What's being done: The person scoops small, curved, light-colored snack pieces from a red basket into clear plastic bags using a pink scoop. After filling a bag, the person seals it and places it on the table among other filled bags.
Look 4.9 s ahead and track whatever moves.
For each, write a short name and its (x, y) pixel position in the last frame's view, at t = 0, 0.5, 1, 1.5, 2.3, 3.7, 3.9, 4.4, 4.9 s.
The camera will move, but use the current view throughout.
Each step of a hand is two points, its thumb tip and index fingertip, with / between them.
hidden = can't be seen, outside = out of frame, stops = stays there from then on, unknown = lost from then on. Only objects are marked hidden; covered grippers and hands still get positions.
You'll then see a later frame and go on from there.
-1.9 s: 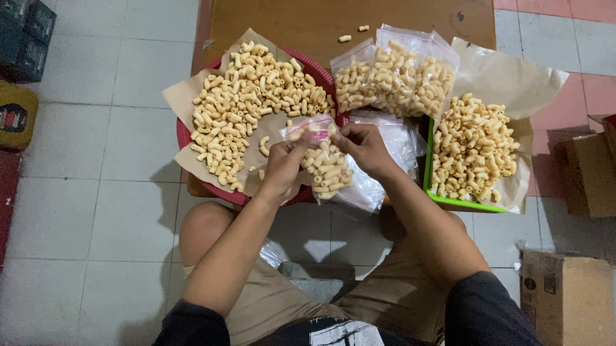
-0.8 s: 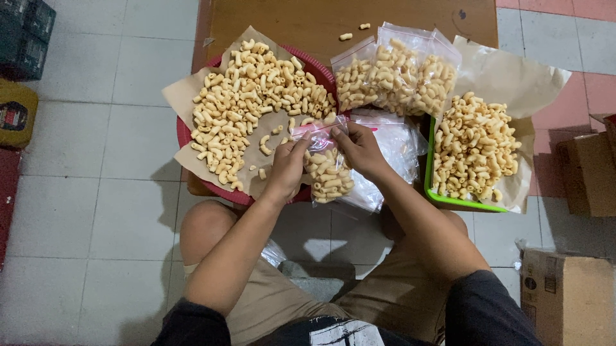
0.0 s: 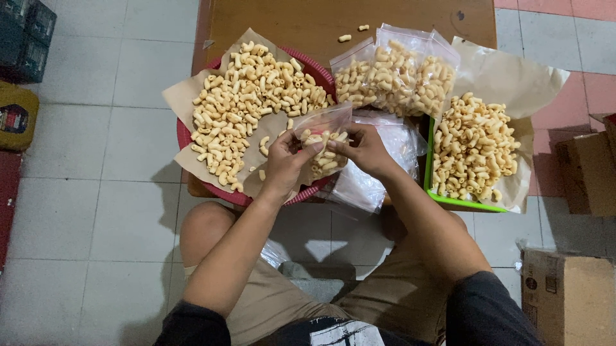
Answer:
clear zip bag filled with snacks: (323, 141) (322, 144) (324, 148) (323, 150) (330, 164) (323, 156) (323, 154) (323, 149) (331, 151)
left hand: (327, 144)/(315, 133) (321, 147)/(314, 134) (322, 141)/(317, 138) (321, 155)/(321, 137) (319, 135)/(324, 141) (312, 131)/(313, 133) (312, 133)/(309, 132) (310, 133)/(306, 134) (318, 136)/(313, 138)
right hand: (324, 146)/(329, 143) (321, 156)/(326, 146) (330, 150)/(329, 147) (321, 161)/(321, 146) (320, 134)/(329, 153) (331, 131)/(329, 141) (338, 128)/(339, 135) (347, 132)/(352, 129) (335, 148)/(338, 132)

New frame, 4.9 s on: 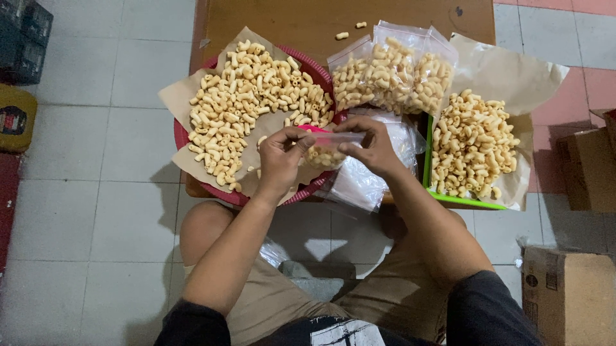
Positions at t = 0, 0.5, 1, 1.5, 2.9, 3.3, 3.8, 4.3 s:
left hand: (316, 135)/(311, 137) (319, 139)/(315, 138) (328, 142)/(323, 137) (324, 141)/(322, 142) (313, 137)/(306, 137) (310, 136)/(305, 136) (325, 143)/(319, 140) (324, 142)/(320, 142)
right hand: (334, 147)/(336, 131) (332, 143)/(336, 138) (331, 141)/(334, 140) (326, 150)/(330, 144) (341, 138)/(348, 132) (349, 129)/(350, 130) (336, 140)/(340, 142) (331, 149)/(333, 142)

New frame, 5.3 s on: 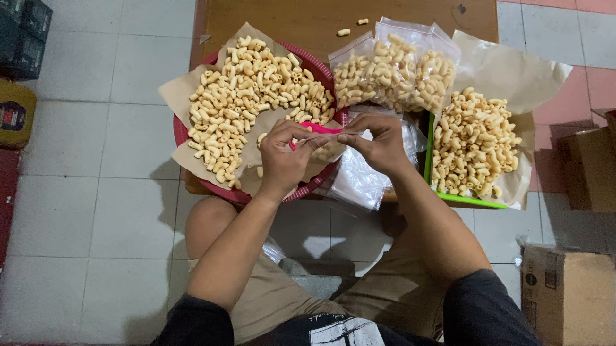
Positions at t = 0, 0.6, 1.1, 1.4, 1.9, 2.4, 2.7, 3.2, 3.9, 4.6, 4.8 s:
clear zip bag filled with snacks: (323, 145) (323, 142) (328, 142) (330, 152) (325, 157) (325, 153) (327, 143) (308, 134) (307, 120) (304, 117) (302, 114)
left hand: (327, 135)/(319, 137) (315, 135)/(307, 134) (312, 132)/(308, 134) (322, 138)/(318, 139) (332, 144)/(324, 146) (322, 139)/(307, 145) (321, 137)/(313, 142) (284, 120)/(283, 124) (316, 140)/(303, 124) (313, 141)/(297, 117) (314, 144)/(293, 116)
right hand: (337, 137)/(344, 136) (348, 131)/(353, 128) (349, 135)/(354, 127) (332, 142)/(335, 137) (326, 143)/(328, 143) (339, 136)/(341, 138) (347, 128)/(345, 126) (315, 164)/(314, 141) (315, 156)/(316, 138) (326, 138)/(325, 129) (320, 148)/(322, 129)

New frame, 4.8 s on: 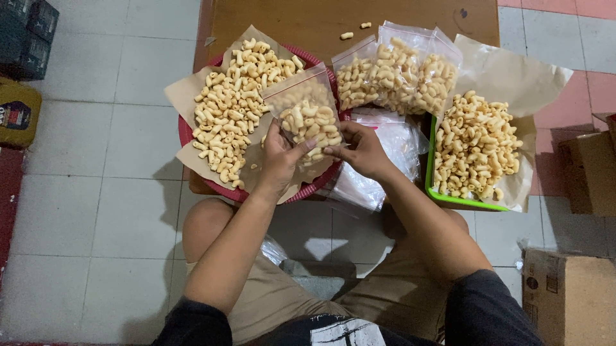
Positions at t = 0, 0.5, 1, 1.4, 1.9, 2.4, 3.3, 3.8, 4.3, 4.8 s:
clear zip bag filled with snacks: (306, 115) (306, 116) (304, 115) (302, 114) (355, 64) (340, 52) stops
empty clear zip bag: hidden hidden hidden hidden (368, 162) (368, 162) (373, 155) (337, 128) (340, 116) (311, 135)
left hand: (317, 145)/(297, 117) (319, 147)/(297, 116) (322, 157)/(297, 123) (313, 139)/(292, 120) (299, 126)/(281, 112) (321, 141)/(315, 132) (366, 171)/(346, 139) (324, 132)/(325, 134) (300, 126)/(305, 129) (314, 135)/(309, 149)
right hand: (323, 149)/(325, 131) (331, 136)/(329, 128) (325, 146)/(333, 112) (329, 139)/(333, 121) (381, 89)/(383, 77) (388, 110)/(391, 107) (391, 132)/(388, 147) (434, 108)/(375, 99) (382, 94)/(381, 103) (313, 157)/(320, 145)

